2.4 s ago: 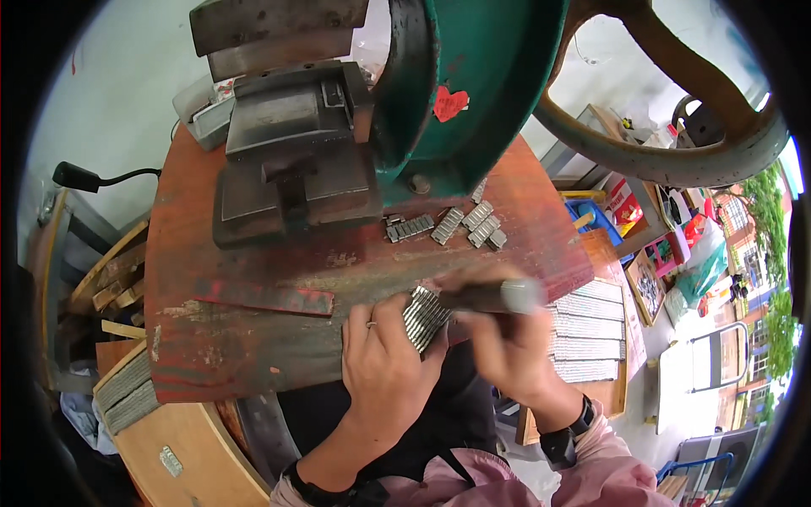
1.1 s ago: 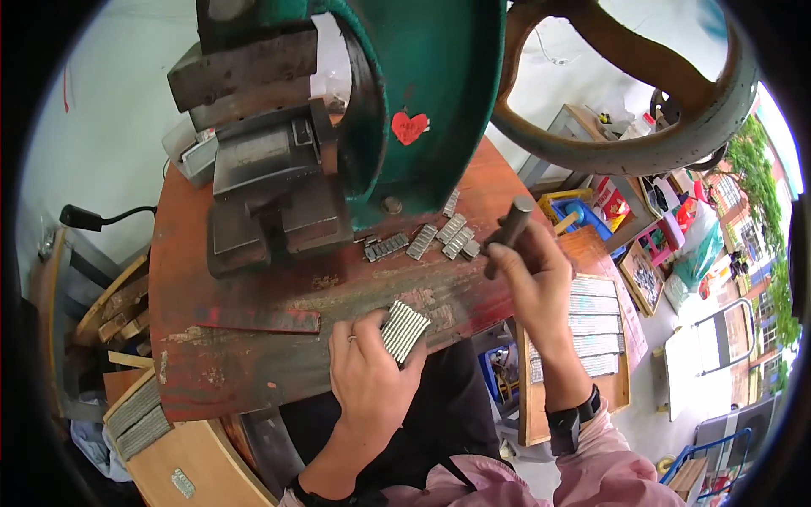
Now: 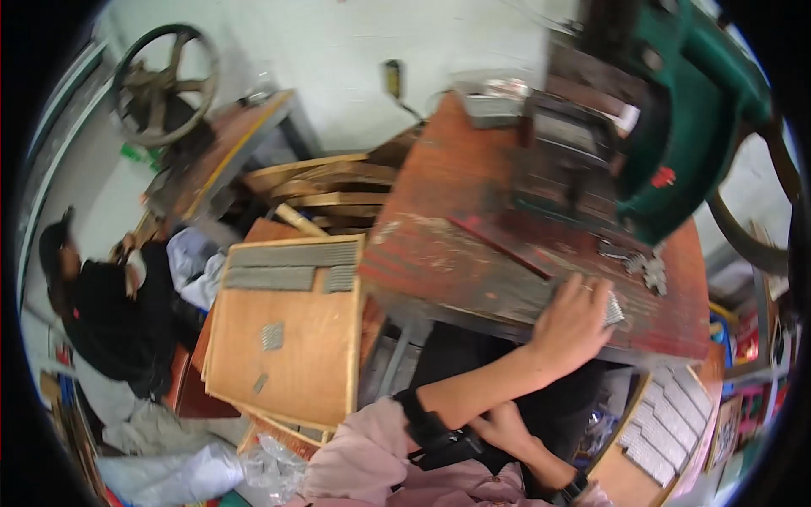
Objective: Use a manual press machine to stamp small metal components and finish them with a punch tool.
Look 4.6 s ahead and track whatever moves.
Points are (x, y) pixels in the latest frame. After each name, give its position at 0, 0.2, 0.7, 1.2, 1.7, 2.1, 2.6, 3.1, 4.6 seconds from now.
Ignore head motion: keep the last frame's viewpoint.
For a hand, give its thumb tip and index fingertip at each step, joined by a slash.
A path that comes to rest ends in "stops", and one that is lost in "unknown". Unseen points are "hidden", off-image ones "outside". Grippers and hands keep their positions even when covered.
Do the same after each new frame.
cylindrical steel punch rod: (381, 382) (348, 386) (294, 392) stops
block of metal watch-band links: (611, 308) (617, 297) (626, 303) (625, 293) (612, 287) (593, 294) (591, 287) (591, 291) (606, 293)
left hand: (607, 327)/(604, 286) (611, 325)/(611, 273) (618, 317)/(615, 268) (603, 304)/(615, 249) (600, 309)/(612, 246) (586, 311)/(588, 239) (575, 310)/(574, 221) (574, 312)/(575, 221) (589, 312)/(601, 246)
right hand: (459, 419)/(462, 405) (341, 393)/(350, 382) (421, 398)/(418, 373) (629, 317)/(639, 253) (626, 311)/(620, 264) (606, 320)/(601, 260) (582, 323)/(586, 274) (579, 333)/(582, 295) (504, 414)/(499, 400)

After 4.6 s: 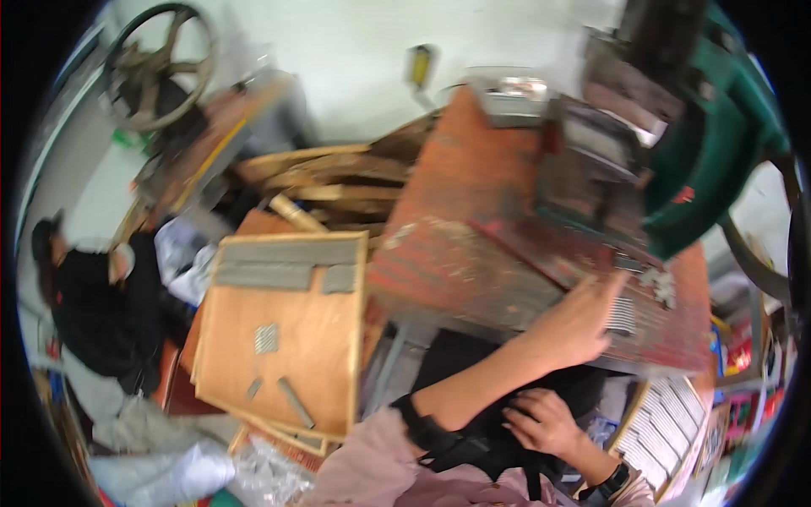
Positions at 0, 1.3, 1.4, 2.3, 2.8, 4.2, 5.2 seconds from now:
cylindrical steel punch rod: (295, 402) (582, 430) (602, 427) (650, 317) (668, 313) (646, 309) (650, 312)
right hand: (511, 425)/(508, 412) (567, 442)/(565, 432) (587, 439)/(587, 429) (620, 327)/(633, 309) (631, 322)/(647, 302) (617, 327)/(625, 312) (617, 327)/(624, 311)

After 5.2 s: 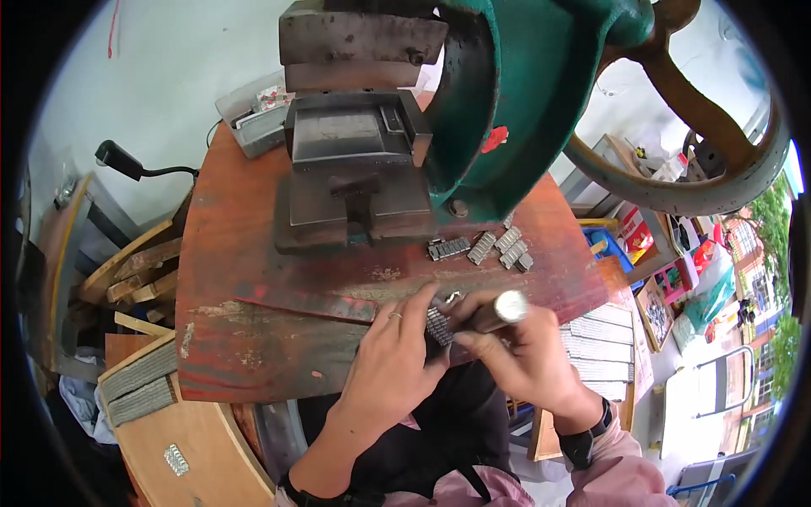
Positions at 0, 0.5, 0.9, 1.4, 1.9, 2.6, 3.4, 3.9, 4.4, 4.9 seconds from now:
cylindrical steel punch rod: (488, 317) (488, 319) (497, 307) (463, 358) (227, 465) hidden hidden hidden hidden hidden
block of metal watch-band links: (440, 322) (440, 322) (442, 323) (436, 333) (451, 316) (565, 395) (543, 409) (554, 402) hidden hidden
left hand: (443, 352)/(433, 284) (443, 351)/(433, 283) (440, 351)/(428, 284) (435, 381)/(415, 327) (248, 483)/(244, 480) (231, 456)/(214, 456) (243, 425)/(223, 419) (241, 434)/(223, 434) (180, 387)/(178, 383) (198, 381)/(187, 375)
right hand: (457, 340)/(459, 317) (467, 337)/(464, 316) (466, 327)/(469, 309) (426, 392)/(433, 361) (469, 334)/(453, 285) (555, 409)/(562, 384) (532, 412)/(552, 407) (548, 396)/(569, 387) (503, 387)/(526, 365) (486, 387)/(504, 368)

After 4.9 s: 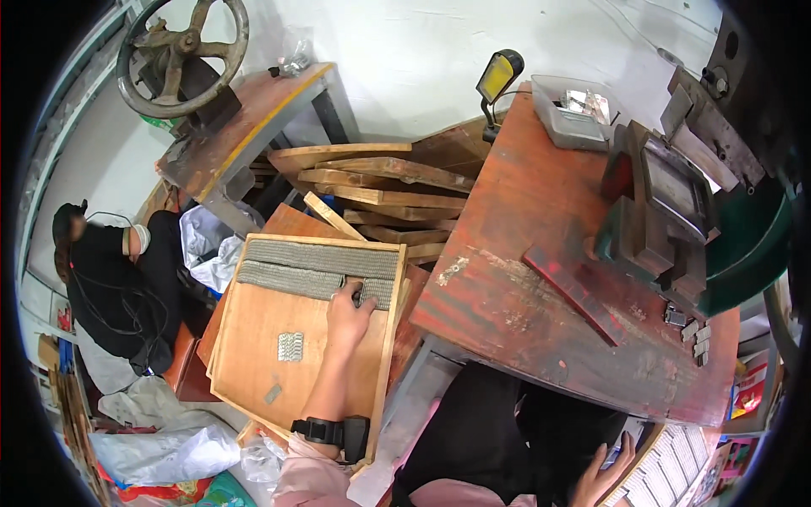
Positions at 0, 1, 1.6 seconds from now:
block of metal watch-band links: (374, 295) (526, 343) (699, 274)
left hand: (368, 295)/(357, 284) (481, 349)/(488, 301) (643, 281)/(657, 179)
right hand: (606, 443)/(628, 435) (649, 415)/(676, 389) (669, 305)/(722, 242)

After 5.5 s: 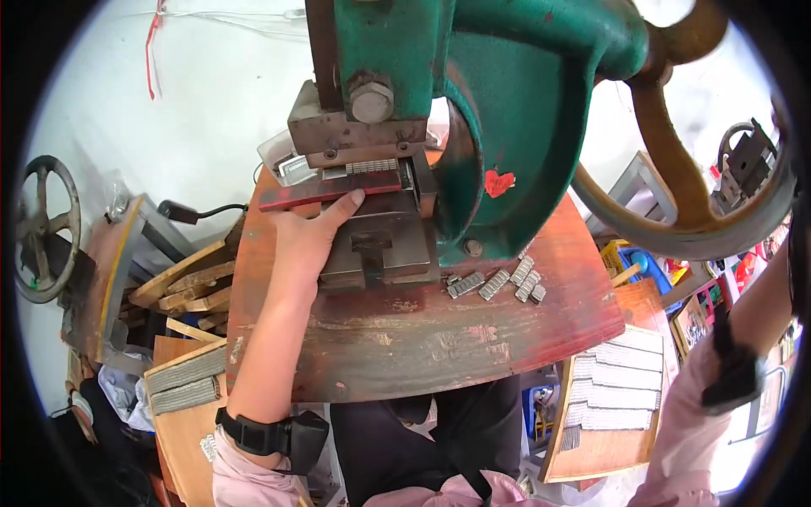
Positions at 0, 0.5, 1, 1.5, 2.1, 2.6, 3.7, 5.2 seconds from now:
cylindrical steel punch rod: hidden hidden hidden hidden (254, 475) (254, 475) (254, 475) (472, 341)
block of metal watch-band links: (373, 165) (373, 165) (372, 168) (326, 247) (437, 375) (432, 356) (351, 407) (431, 362)
flat red bar: (331, 190) (338, 290) (330, 333) stops
left hand: (363, 189)/(313, 182) (326, 307)/(300, 274) (362, 188)/(345, 163) (346, 268)/(306, 253) (437, 381)/(416, 369) (432, 371)/(418, 334) (364, 415)/(336, 383) (439, 369)/(414, 338)

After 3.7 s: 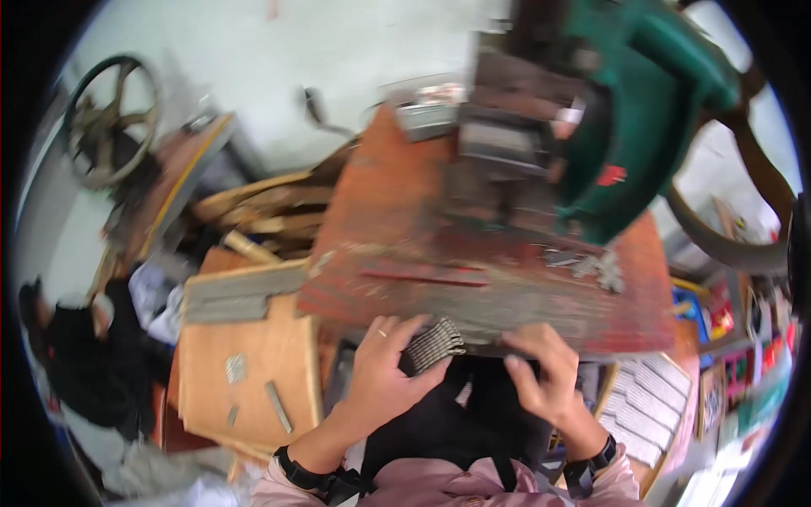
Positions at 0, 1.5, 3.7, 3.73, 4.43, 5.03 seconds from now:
cylindrical steel punch rod: (279, 407) (594, 283) (268, 419) (266, 419) (266, 419) hidden
block of metal watch-band links: (435, 343) (513, 321) (342, 341) (347, 338) (489, 311) (631, 415)
left hand: (434, 360)/(420, 319) (516, 332)/(506, 294) (358, 356)/(329, 327) (361, 355)/(333, 325) (486, 337)/(482, 254) (457, 320)/(453, 242)
right hand: (495, 361)/(497, 339) (563, 303)/(572, 274) (305, 433)/(302, 413) (318, 433)/(314, 412) (512, 328)/(505, 283) (635, 429)/(645, 408)

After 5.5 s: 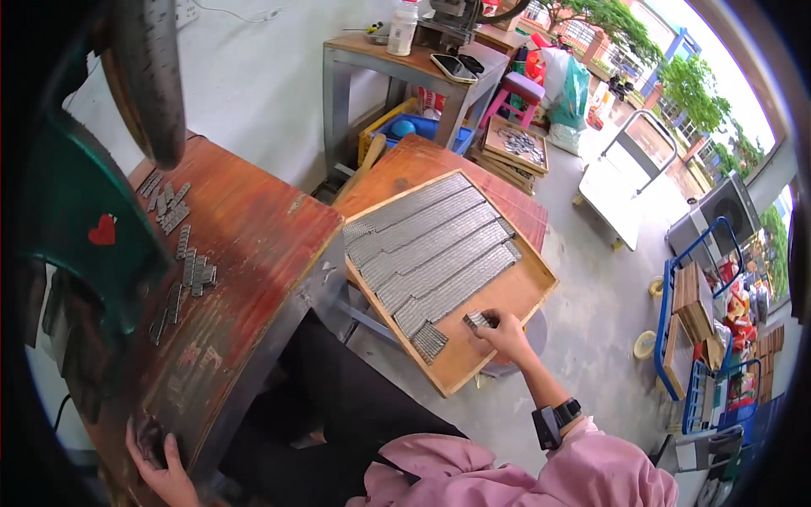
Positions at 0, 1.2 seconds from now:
block of metal watch-band links: (479, 322) (495, 320)
left hand: (160, 434)/(130, 411) (160, 430)/(143, 422)
right hand: (479, 331)/(484, 315) (506, 256)/(511, 246)

